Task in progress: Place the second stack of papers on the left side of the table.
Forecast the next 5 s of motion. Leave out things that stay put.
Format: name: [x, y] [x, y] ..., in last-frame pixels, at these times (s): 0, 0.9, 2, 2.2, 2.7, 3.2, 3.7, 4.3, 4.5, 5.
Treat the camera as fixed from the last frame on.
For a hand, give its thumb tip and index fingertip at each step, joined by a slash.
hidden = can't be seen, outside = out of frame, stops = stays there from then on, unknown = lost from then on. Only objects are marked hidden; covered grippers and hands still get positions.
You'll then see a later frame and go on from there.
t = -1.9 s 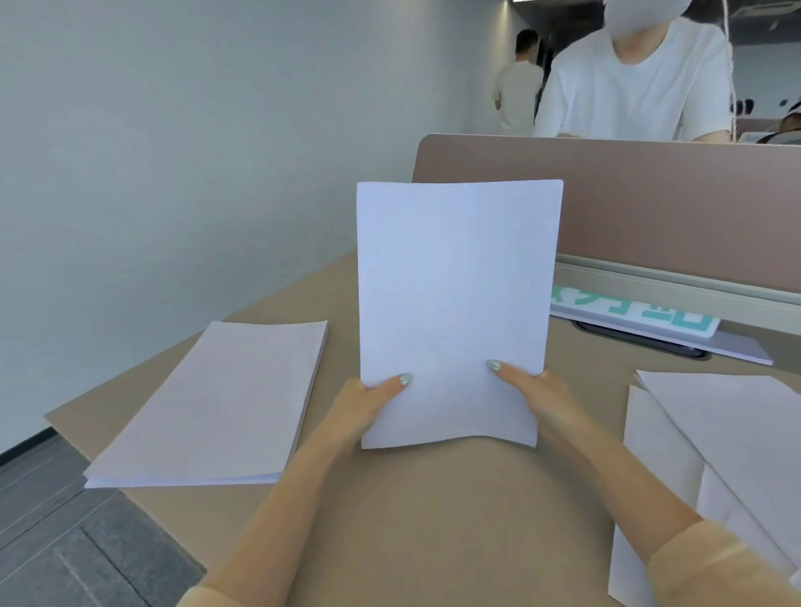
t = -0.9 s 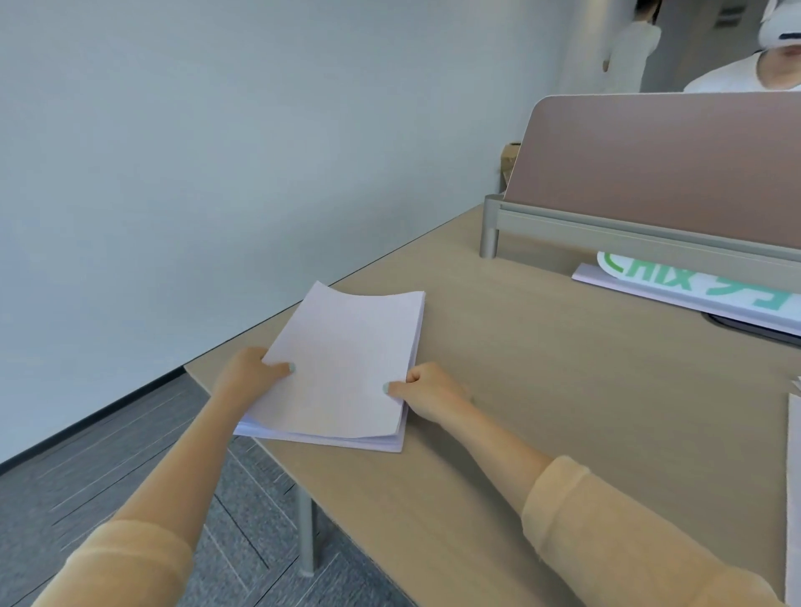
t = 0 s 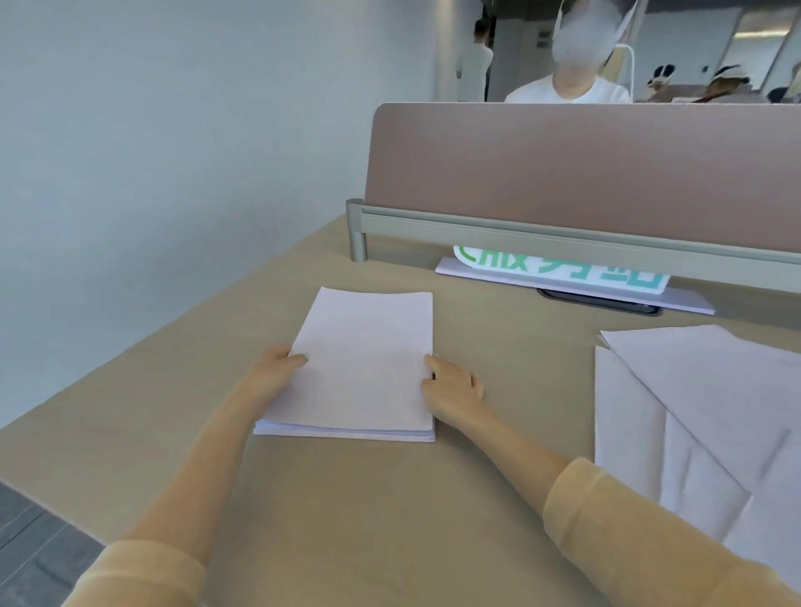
sheaf of white paper: [360, 358] [454, 353] stops
thick stack of white paper: [357, 375] [452, 359] stops
sheaf of white paper: [695, 438] [695, 438] [766, 490] [745, 475] [742, 495] [742, 507] [797, 540] outside outside [792, 553]
left hand: [308, 358]/[318, 363] [517, 342]/[497, 317] [684, 390]/[696, 403] [634, 375]/[648, 361] [620, 417]/[648, 422] [626, 438]/[632, 417] [657, 462]/[688, 457] [680, 451]/[627, 409] [655, 417]/[618, 407] [680, 464]/[692, 458]
right hand: [441, 383]/[434, 380] [714, 375]/[681, 343] outside outside [681, 332]/[706, 358] [715, 378]/[732, 346] outside outside outside outside

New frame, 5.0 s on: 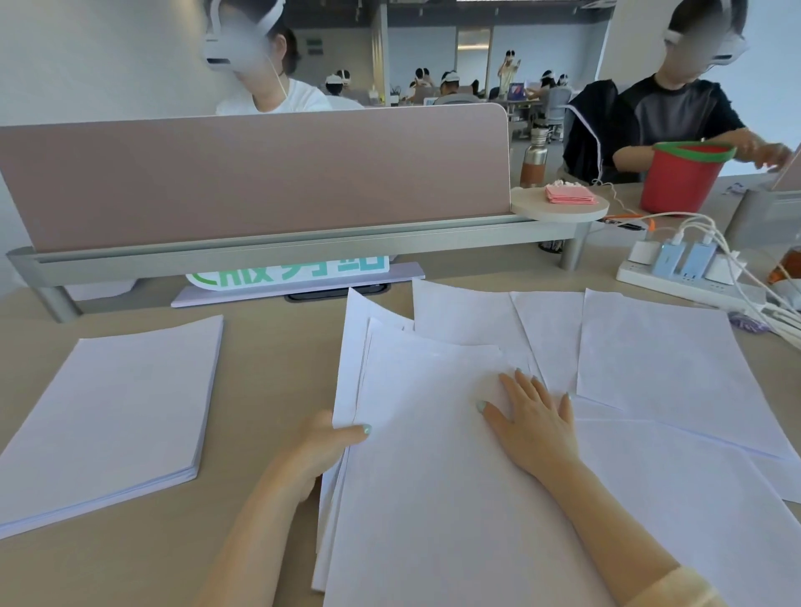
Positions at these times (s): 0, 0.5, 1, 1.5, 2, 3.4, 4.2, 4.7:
sheaf of white paper: [438, 463] [294, 376] [318, 204] [343, 279] [337, 316] [325, 313] [118, 403] [132, 413]
left hand: [369, 426]/[374, 417] [228, 357]/[232, 350] [197, 254]/[198, 230] [278, 281]/[268, 276] [228, 233]/[216, 200] [271, 351]/[268, 334] outside/[13, 426] outside/[11, 423]
right hand: [485, 397]/[503, 368] [483, 398]/[503, 371] [422, 238]/[419, 205] [401, 250]/[394, 244] [418, 229]/[407, 197] [358, 294]/[350, 291] [170, 373]/[177, 387] [188, 377]/[194, 395]

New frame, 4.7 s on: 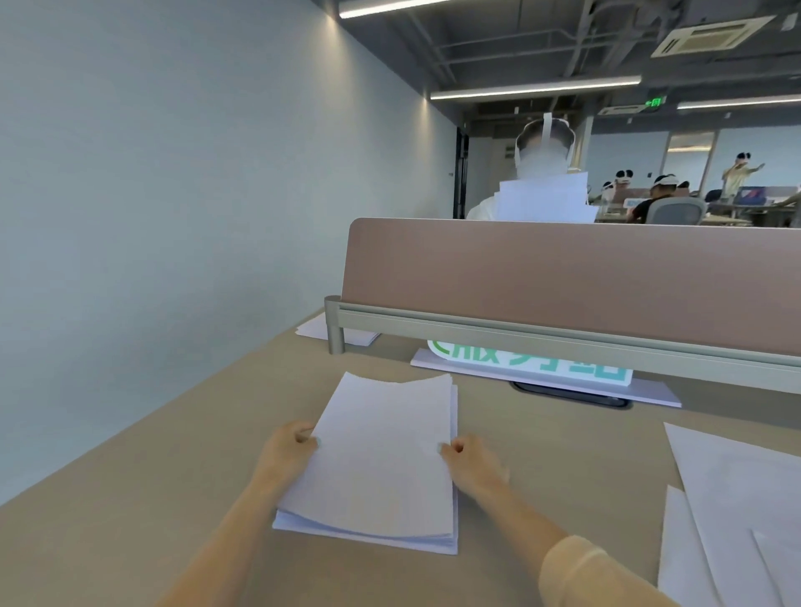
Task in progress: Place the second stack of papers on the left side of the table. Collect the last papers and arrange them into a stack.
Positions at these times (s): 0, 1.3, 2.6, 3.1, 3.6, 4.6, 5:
sheaf of white paper: [745, 532] [745, 532] outside outside outside outside outside
left hand: [311, 445]/[325, 435] [480, 423]/[460, 394] outside outside outside/[766, 604] [661, 548]/[669, 538] [595, 471]/[595, 501]
right hand: [444, 442]/[452, 464] [661, 443]/[662, 433] outside outside outside/[784, 549] outside outside/[693, 563]

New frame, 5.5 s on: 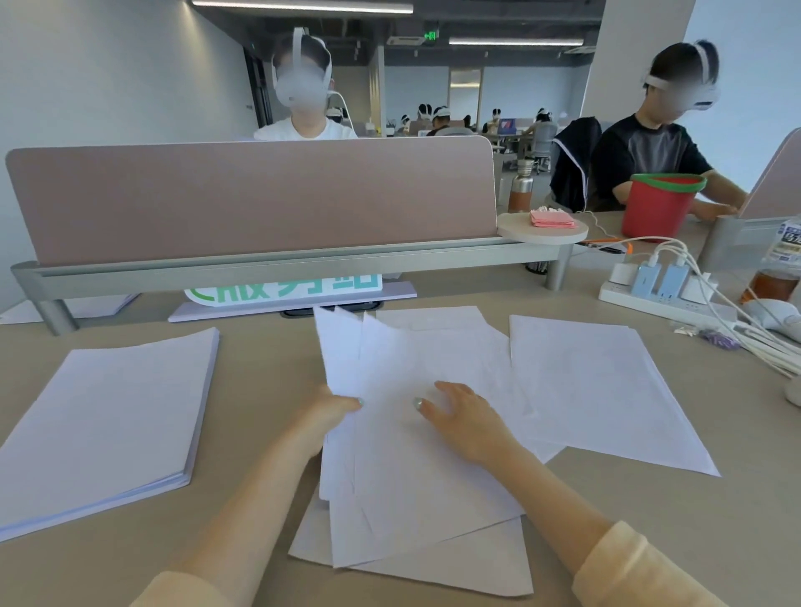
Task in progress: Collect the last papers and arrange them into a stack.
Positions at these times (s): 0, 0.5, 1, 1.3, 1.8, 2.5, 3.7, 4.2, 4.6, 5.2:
sheaf of white paper: [413, 432] [409, 273] [397, 304] [396, 304] [452, 355] [458, 376] [377, 299] [396, 290] [396, 316] [376, 318]
left hand: [363, 399]/[354, 391] [344, 298]/[339, 281] [344, 256]/[329, 246] [360, 324]/[351, 316] [397, 343]/[407, 333] [406, 357]/[409, 323] [314, 290]/[310, 262] [323, 261]/[329, 243] [324, 273]/[329, 263] [332, 339]/[331, 335]
right hand: [418, 397]/[437, 376] [465, 292]/[460, 285] [444, 277]/[440, 269] [433, 334]/[429, 326] [493, 323]/[487, 321] [485, 344]/[495, 333] [446, 297]/[434, 292] [453, 270]/[440, 263] [446, 285]/[434, 281] [411, 314]/[405, 312]

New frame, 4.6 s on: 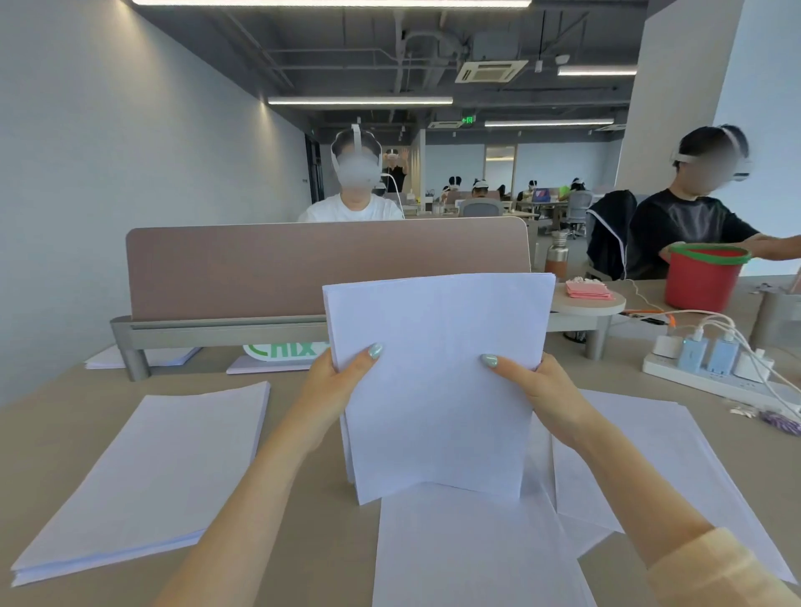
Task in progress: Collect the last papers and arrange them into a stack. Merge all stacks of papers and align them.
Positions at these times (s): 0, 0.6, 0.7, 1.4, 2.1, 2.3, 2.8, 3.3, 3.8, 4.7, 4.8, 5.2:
sheaf of white paper: [438, 382] [422, 385] [417, 365] [303, 375] [181, 471] [190, 469] [192, 475] [166, 470] stops
sheaf of white paper: [551, 507] [551, 507] [551, 507] [551, 507] [551, 507] [551, 507] [551, 507] [551, 507] [534, 495] [474, 492] [461, 496] [457, 501]
left hand: [376, 341]/[381, 332] [378, 400]/[377, 397] [367, 383]/[367, 379] [253, 370]/[251, 362] [126, 462]/[123, 458] [123, 468]/[118, 469] [112, 476]/[109, 478] [303, 435]/[284, 403] [462, 514]/[438, 463] [426, 469]/[388, 439] [419, 465]/[380, 434] [378, 446]/[374, 447]
right hand: [485, 356]/[473, 350] [452, 381]/[445, 378] [446, 367]/[439, 364] [327, 358]/[326, 357] [235, 447]/[256, 447] [241, 444]/[255, 450] [219, 470]/[242, 453] [467, 416]/[477, 400] [580, 451]/[598, 437] [511, 437]/[515, 443] [506, 434]/[500, 447] [498, 446]/[505, 442]

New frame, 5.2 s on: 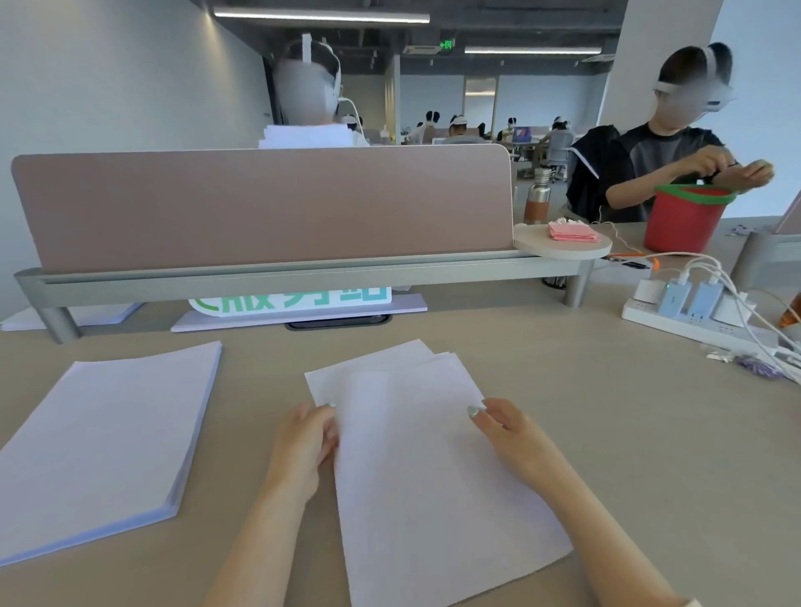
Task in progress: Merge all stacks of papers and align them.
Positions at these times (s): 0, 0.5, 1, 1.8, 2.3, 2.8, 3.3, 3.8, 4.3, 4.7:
sheaf of white paper: [425, 469] [424, 474] [429, 471] [424, 310] [382, 389] [338, 396] hidden [235, 320] [120, 328] outside
left hand: [339, 409]/[334, 412] [350, 410]/[352, 405] [352, 405]/[365, 402] [353, 297]/[364, 287] [321, 298]/[324, 282] [313, 306]/[320, 293] [269, 197]/[281, 201] [275, 313]/[282, 323] [171, 353]/[177, 351] outside
right hand: [472, 404]/[479, 398] [471, 419]/[477, 401] [467, 423]/[473, 398] [502, 319]/[492, 321] [480, 319]/[463, 304] [462, 317]/[442, 312] [453, 253]/[427, 254] [384, 305]/[382, 310] [284, 341]/[284, 350] [183, 405]/[189, 424]

